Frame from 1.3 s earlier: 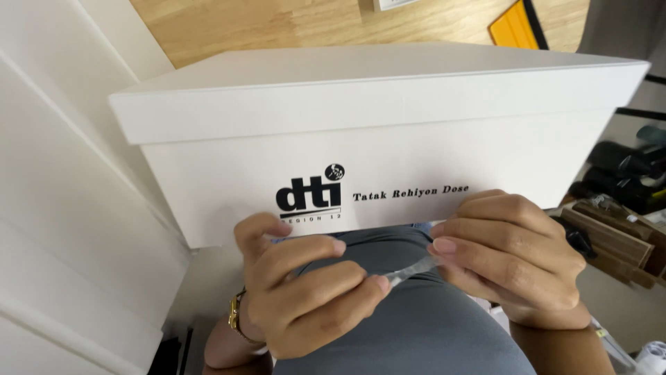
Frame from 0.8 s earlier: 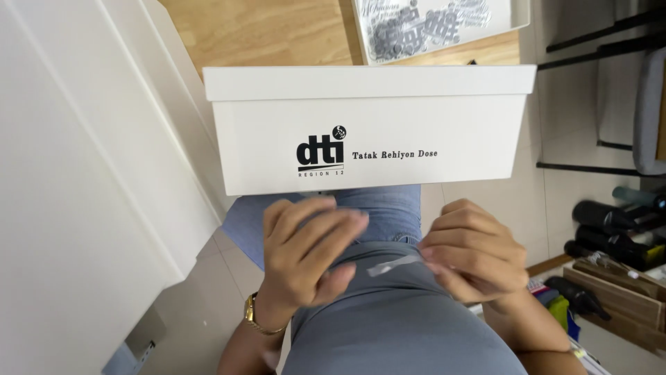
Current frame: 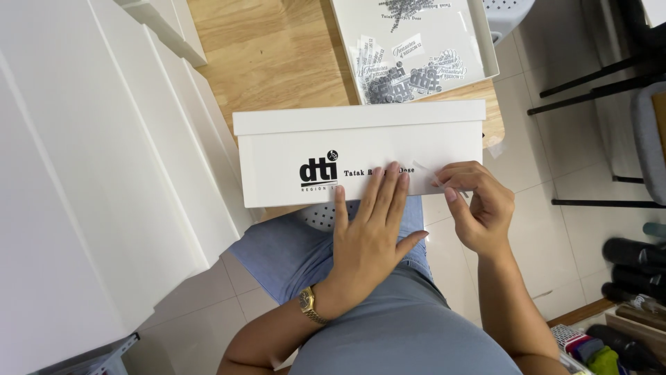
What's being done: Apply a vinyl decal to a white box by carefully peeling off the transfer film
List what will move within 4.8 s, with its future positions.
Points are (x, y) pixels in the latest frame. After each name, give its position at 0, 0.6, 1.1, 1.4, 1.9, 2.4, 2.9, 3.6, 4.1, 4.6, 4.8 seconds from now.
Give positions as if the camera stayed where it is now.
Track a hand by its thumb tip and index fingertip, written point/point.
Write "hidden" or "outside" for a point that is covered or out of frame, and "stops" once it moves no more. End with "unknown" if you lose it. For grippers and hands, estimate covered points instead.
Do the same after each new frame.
white box with dti logo: (359, 152) (359, 152) (359, 152) (359, 152) (359, 152) (359, 152) (359, 152) (364, 156) (365, 171) (392, 140) (418, 95)
clear transfer film strip: (430, 175) (418, 199) (405, 224) (398, 211) (414, 241) (509, 142) (488, 150) hidden hidden hidden hidden
left hand: (425, 228)/(402, 172) (408, 240)/(390, 191) (380, 231)/(389, 230) (349, 225)/(363, 236) (407, 246)/(403, 216) (407, 239)/(412, 228) (365, 210)/(306, 122) (356, 205)/(332, 112) (363, 203)/(350, 131) (358, 165)/(391, 158) (386, 154)/(423, 190)
right hand: (449, 186)/(446, 191) (417, 224)/(417, 228) (424, 215)/(419, 224) (436, 197)/(425, 208) (422, 247)/(420, 249) (516, 143)/(510, 148) (498, 143)/(496, 160) (496, 140)/(491, 152) (508, 149)/(512, 152) (563, 126)/(555, 114) (604, 111)/(512, 96)

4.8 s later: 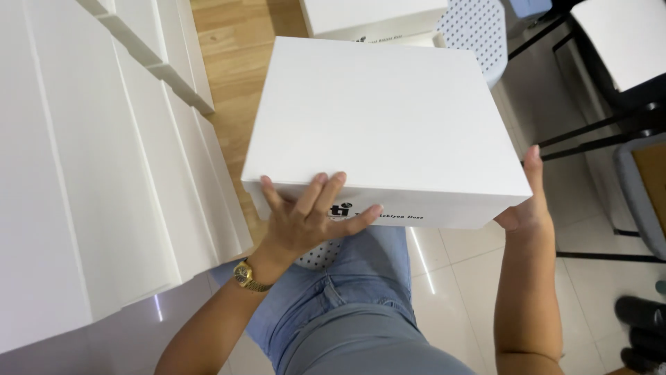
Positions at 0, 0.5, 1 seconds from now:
white box with dti logo: (383, 133) outside outside
left hand: (354, 182)/(377, 209) (320, 71)/(280, 23) outside
right hand: (534, 149)/(465, 137) (541, 39)/(537, 12) outside

